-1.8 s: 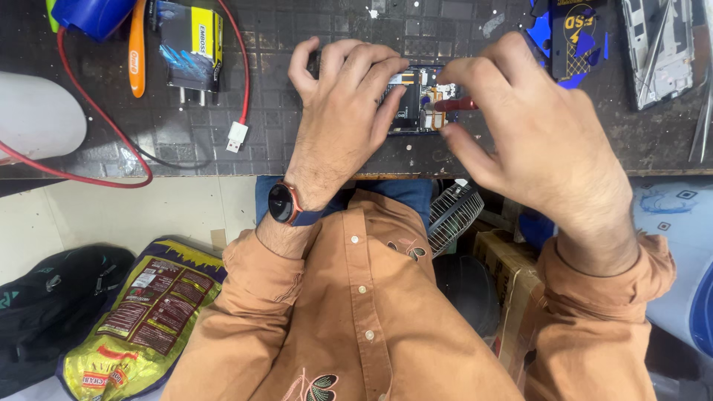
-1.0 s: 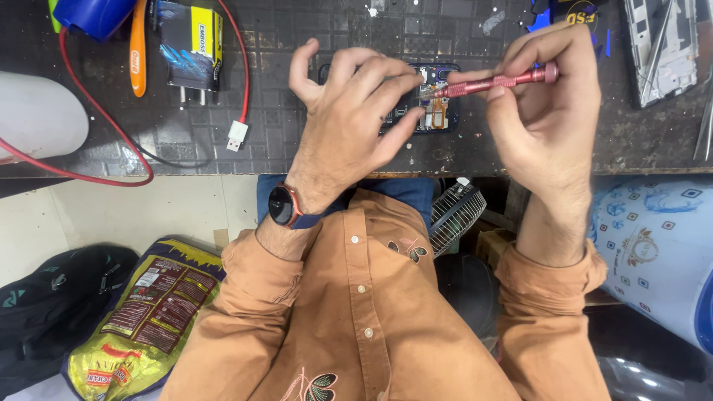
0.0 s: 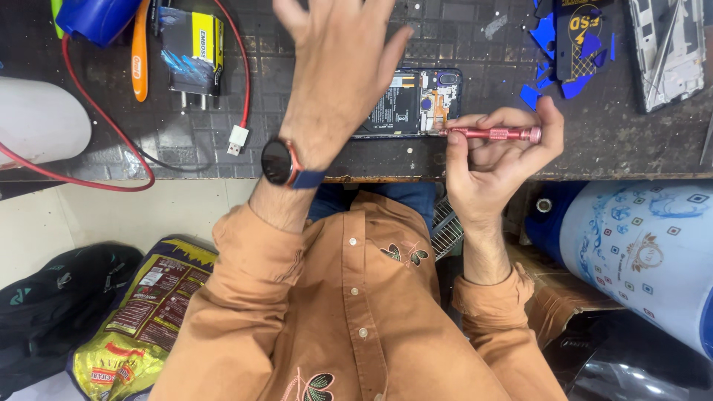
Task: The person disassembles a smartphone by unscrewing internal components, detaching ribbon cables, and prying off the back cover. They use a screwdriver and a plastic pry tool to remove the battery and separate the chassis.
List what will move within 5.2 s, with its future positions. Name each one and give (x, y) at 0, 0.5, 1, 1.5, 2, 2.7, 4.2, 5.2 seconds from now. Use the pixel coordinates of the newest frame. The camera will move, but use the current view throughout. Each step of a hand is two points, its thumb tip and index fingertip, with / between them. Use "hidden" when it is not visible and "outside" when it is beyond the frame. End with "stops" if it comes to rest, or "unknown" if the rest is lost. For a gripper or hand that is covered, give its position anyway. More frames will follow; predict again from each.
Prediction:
red precision screwdriver: (488, 133) (485, 134) (439, 143) (451, 142) (454, 141) (444, 143) (454, 135) (481, 112)
right hand: (455, 125)/(547, 99) (455, 130)/(536, 108) (426, 140)/(459, 133) (462, 131)/(469, 130) (444, 150)/(453, 135) (446, 138)/(441, 133) (450, 153)/(444, 117) (488, 104)/(509, 90)

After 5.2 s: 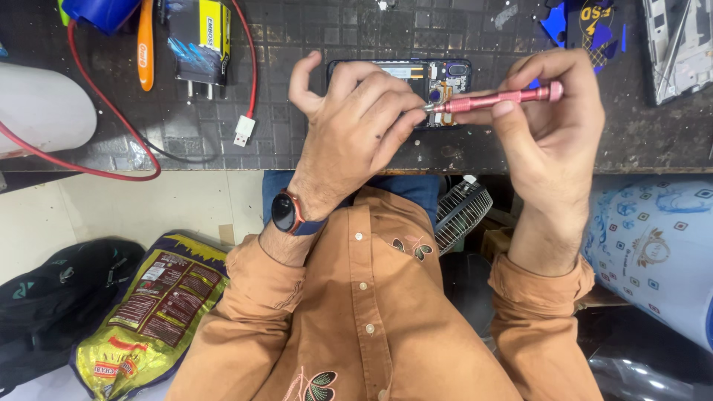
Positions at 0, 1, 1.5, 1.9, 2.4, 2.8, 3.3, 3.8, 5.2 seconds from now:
red precision screwdriver: (494, 99) (465, 133) (451, 122) (453, 117) (454, 116) (459, 116) (452, 117) (448, 112) (452, 110)
right hand: (501, 91)/(524, 76) (442, 117)/(449, 111) (431, 109)/(440, 107) (433, 101)/(443, 103) (439, 102)/(447, 105) (442, 101)/(450, 100) (436, 103)/(445, 102) (438, 99)/(451, 102) (442, 95)/(453, 101)

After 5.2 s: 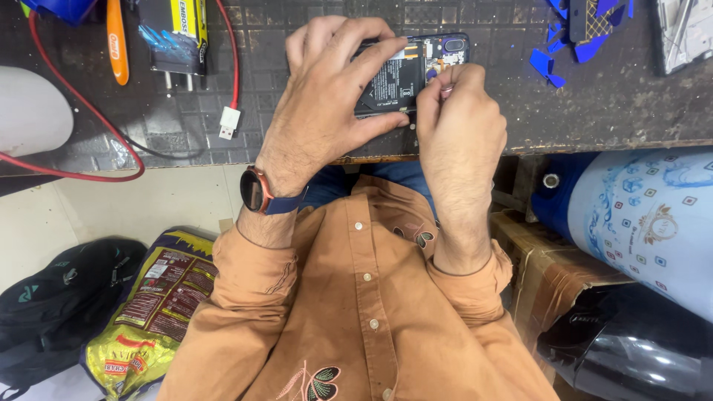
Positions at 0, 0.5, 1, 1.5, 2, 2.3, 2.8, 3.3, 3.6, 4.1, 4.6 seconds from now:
opened blue smartphone: (396, 76) (397, 77) (397, 77) (399, 79) (399, 78) (397, 78) (391, 82) (386, 88) stops
red precision screwdriver: (447, 94) (539, 93) (526, 112) (507, 102) (508, 116) (500, 119) (465, 127) (463, 126) (464, 132) (456, 130) (443, 129)
left hand: (403, 129)/(401, 42) (402, 130)/(401, 44) (402, 131)/(401, 45) (399, 130)/(397, 48) (399, 132)/(396, 48) (400, 131)/(399, 46) (396, 132)/(398, 50) (389, 136)/(391, 55) stops
right hand: (436, 79)/(448, 84) (519, 88)/(526, 76) (563, 111)/(576, 104) (476, 100)/(564, 66) (477, 99)/(593, 81) (468, 109)/(559, 94) (450, 119)/(474, 98) (465, 122)/(473, 102) (449, 147)/(467, 97) (441, 152)/(445, 111) (446, 139)/(452, 118)

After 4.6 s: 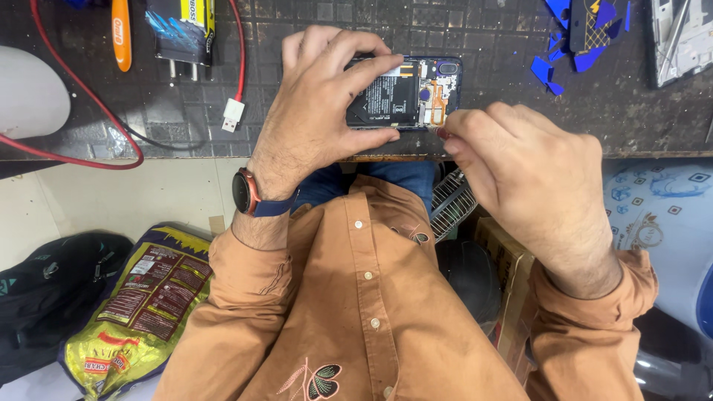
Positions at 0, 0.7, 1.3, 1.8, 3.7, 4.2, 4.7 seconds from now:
red precision screwdriver: (444, 135) (455, 136) (464, 134) (520, 118) hidden hidden hidden
left hand: (390, 142)/(397, 61) (390, 144)/(397, 63) (389, 145)/(396, 63) (396, 147)/(400, 64) (401, 61)/(396, 26) (403, 60)/(396, 29) (401, 62)/(393, 35)
right hand: (447, 145)/(454, 125) (466, 150)/(455, 123) (452, 143)/(473, 112) (512, 116)/(534, 100) unknown

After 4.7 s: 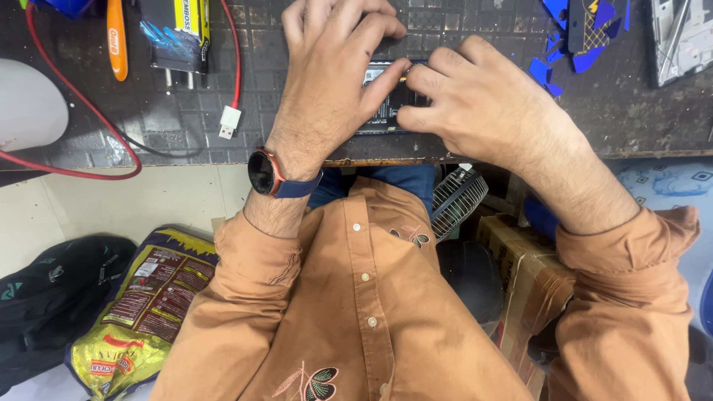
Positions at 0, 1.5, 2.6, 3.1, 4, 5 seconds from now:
right hand: (438, 116)/(422, 116) (431, 122)/(432, 110) (446, 120)/(423, 119) (435, 130)/(429, 119) unknown

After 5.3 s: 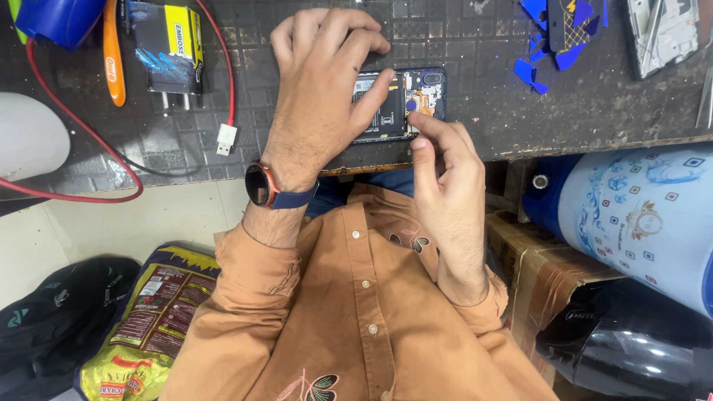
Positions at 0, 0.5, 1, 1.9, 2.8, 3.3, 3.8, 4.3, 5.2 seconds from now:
opened blue smartphone: (379, 106) (381, 107) (380, 104) (380, 104) (386, 119) (437, 155) (431, 159) (420, 159) (413, 155)
left hand: (385, 78)/(377, 56) (385, 80)/(378, 58) (385, 78)/(377, 58) (391, 98)/(380, 58) (396, 151)/(375, 82) (423, 161)/(447, 125) (413, 163)/(433, 122) (411, 169)/(431, 127) (406, 164)/(423, 134)
right hand: (420, 137)/(415, 117) (424, 132)/(418, 119) (426, 133)/(419, 119) (406, 145)/(423, 109) (431, 140)/(474, 100) (497, 124)/(489, 100) (441, 124)/(460, 96) (423, 128)/(434, 114) (416, 124)/(427, 117)

